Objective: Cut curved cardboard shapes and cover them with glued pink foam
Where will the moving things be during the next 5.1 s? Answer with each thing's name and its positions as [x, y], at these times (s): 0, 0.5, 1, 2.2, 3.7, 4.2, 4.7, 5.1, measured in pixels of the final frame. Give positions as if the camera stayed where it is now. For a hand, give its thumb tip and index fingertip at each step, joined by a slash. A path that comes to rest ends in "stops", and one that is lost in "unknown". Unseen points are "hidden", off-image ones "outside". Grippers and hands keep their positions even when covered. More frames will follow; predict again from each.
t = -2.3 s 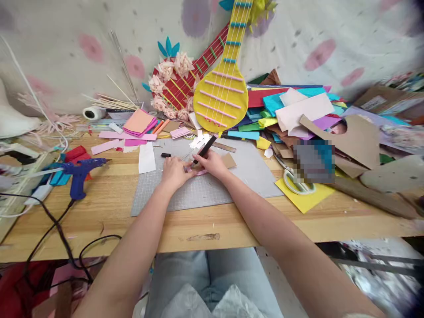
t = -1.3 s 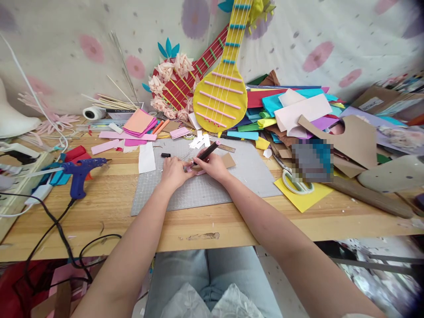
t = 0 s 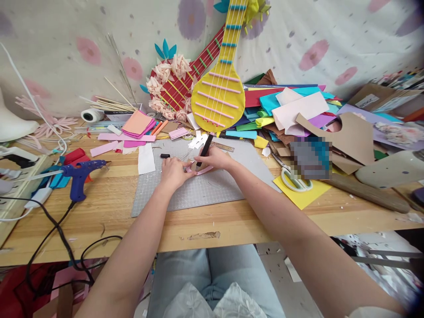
black marker pen: [205, 149] [211, 147] [214, 147] [230, 143] [225, 158] [222, 160] [232, 150] [242, 148]
brown cardboard piece: [195, 168] [198, 166] [198, 166] [205, 166] [201, 167] [200, 166] [204, 166] [208, 165]
right hand: [195, 159]/[199, 161] [200, 158]/[205, 160] [203, 157]/[207, 159] [217, 152]/[223, 150] [208, 165]/[213, 166] [207, 167]/[211, 167] [217, 157]/[221, 158] [227, 148]/[230, 149]

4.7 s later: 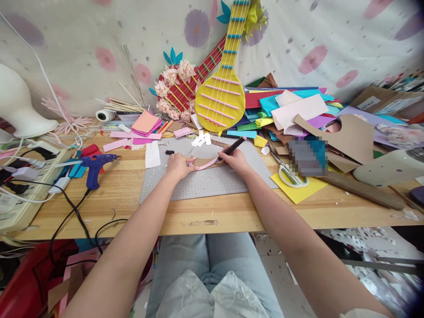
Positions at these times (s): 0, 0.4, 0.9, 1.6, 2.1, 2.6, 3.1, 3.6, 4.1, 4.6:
black marker pen: [232, 148] [241, 146] [224, 161] [220, 164] [237, 149] [226, 153] [233, 147] [225, 155] stops
brown cardboard piece: [205, 163] [210, 161] [207, 162] [206, 162] [214, 163] [207, 162] [215, 164] [213, 164] [212, 164] [215, 160]
curved pink foam piece: [203, 166] [203, 167] [204, 166] [206, 166] [208, 164] [206, 166] [209, 164] [209, 163] stops
left hand: [200, 168]/[194, 161] [199, 168]/[193, 160] [199, 168]/[193, 161] [206, 160]/[194, 162] [207, 162]/[195, 164] [208, 161]/[195, 163] [207, 162]/[194, 163] [207, 162]/[194, 163] [207, 163]/[203, 152] [211, 162]/[215, 159]
right hand: [218, 153]/[222, 155] [228, 145]/[230, 147] [216, 162]/[215, 157] [212, 162]/[213, 157] [227, 145]/[221, 154] [213, 154]/[216, 160] [223, 147]/[225, 157] [219, 154]/[216, 151] stops

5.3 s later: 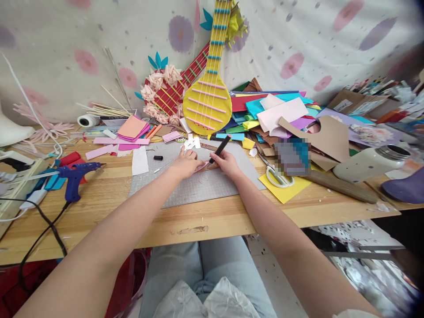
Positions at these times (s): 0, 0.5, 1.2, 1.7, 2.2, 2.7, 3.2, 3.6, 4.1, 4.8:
black marker pen: [220, 149] [217, 151] [219, 149] [219, 149] [213, 159] [208, 163] [207, 165] [208, 164] [214, 159] [224, 153]
brown cardboard piece: [208, 167] [207, 167] [208, 166] [209, 166] [205, 168] [201, 165] [198, 165] [199, 165] [196, 166] [205, 167]
left hand: [202, 166]/[205, 165] [202, 167]/[202, 167] [202, 166]/[205, 166] [201, 167]/[204, 165] [200, 167]/[203, 166] [200, 167]/[198, 160] [198, 168]/[189, 161] [197, 169]/[189, 163] stops
right hand: [211, 153]/[213, 157] [207, 156]/[208, 158] [209, 153]/[211, 156] [210, 154]/[211, 156] [207, 157]/[204, 152] [204, 161]/[203, 153] [202, 160]/[202, 156] [202, 161]/[202, 156] [203, 160]/[202, 164] [213, 152]/[210, 152]

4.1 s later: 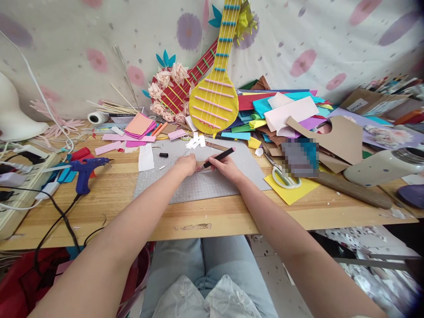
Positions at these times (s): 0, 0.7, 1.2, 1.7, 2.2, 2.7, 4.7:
black marker pen: [219, 157] [229, 152] [213, 163] [213, 163] [209, 168] [198, 180] [181, 142]
brown cardboard piece: [201, 164] [210, 165] [201, 165] [199, 164] [216, 159] [215, 162] [192, 168]
curved pink foam piece: [201, 168] [204, 166] [200, 168] [197, 169] [191, 170] [208, 163] [187, 165]
left hand: [201, 167]/[193, 162] [203, 167]/[193, 163] [197, 165]/[194, 164] [192, 171]/[189, 165] [191, 171]/[188, 166] [188, 171]/[187, 167] [208, 179]/[207, 176]
right hand: [208, 158]/[206, 163] [219, 150]/[216, 150] [206, 161]/[204, 156] [206, 161]/[204, 156] [197, 172]/[197, 171] [192, 180]/[189, 176] [173, 148]/[182, 153]

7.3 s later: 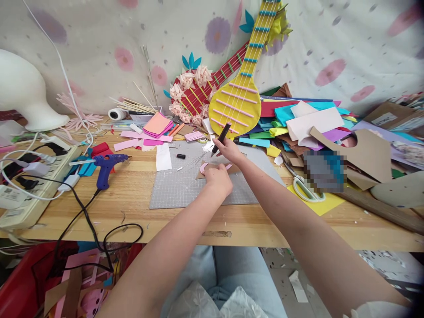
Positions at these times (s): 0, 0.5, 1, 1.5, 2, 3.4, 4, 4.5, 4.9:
black marker pen: [221, 139] [221, 148] [232, 144] [238, 158] [239, 158] [237, 158] [215, 152] [192, 157] [189, 159]
black marker cap: [181, 156] [181, 156] [181, 156] [181, 156] [181, 156] [216, 167] hidden hidden hidden
brown cardboard piece: [210, 167] [203, 173] [212, 167] [228, 167] stops
curved pink foam piece: [203, 167] [205, 167] [207, 167] [235, 172] stops
left hand: [224, 181]/[219, 171] [223, 181]/[218, 171] [223, 180]/[218, 171] [210, 165]/[203, 159] [182, 160]/[181, 154] [216, 171]/[218, 160] [206, 167]/[203, 161] [198, 164]/[193, 162] [196, 172]/[191, 163]
right hand: [210, 139]/[214, 145] [212, 148]/[214, 153] [222, 144]/[221, 148] [228, 157]/[225, 154] [229, 157]/[226, 156] [227, 152]/[230, 162] [200, 153]/[206, 158] [184, 163]/[185, 162] [181, 162]/[184, 162]

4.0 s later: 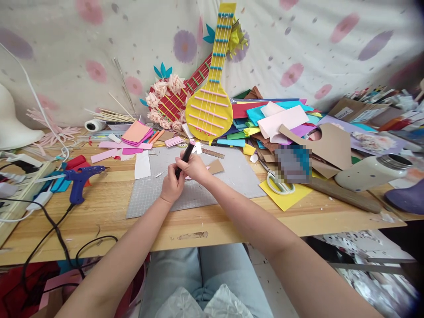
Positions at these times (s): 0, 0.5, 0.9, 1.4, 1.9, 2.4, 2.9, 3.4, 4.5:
black marker pen: [185, 157] [167, 164] [164, 166] [156, 140] [157, 146] stops
brown cardboard piece: [214, 168] [214, 168] [214, 168] [214, 168] [209, 169] [199, 161] [194, 164] [195, 164] [178, 165]
curved pink foam piece: [192, 176] [192, 176] [192, 176] [192, 176] [200, 170] [188, 167] [186, 168] [187, 168] [142, 173]
white-handled scissors: [276, 179] [276, 179] [276, 179] [276, 179] [276, 179] [276, 179] [270, 175] hidden [223, 163]
left hand: [183, 172]/[180, 166] [177, 169]/[171, 168] [174, 177]/[169, 169] [155, 149]/[155, 149] [198, 169]/[197, 161] [191, 173]/[189, 162] [186, 171]/[187, 165] [181, 170]/[184, 162] [179, 168]/[174, 164]
right hand: [174, 160]/[181, 164] [161, 170]/[164, 169] [158, 170]/[163, 169] [207, 146]/[210, 150] [222, 157]/[220, 157] [268, 169]/[264, 166] [270, 172]/[269, 166] unknown

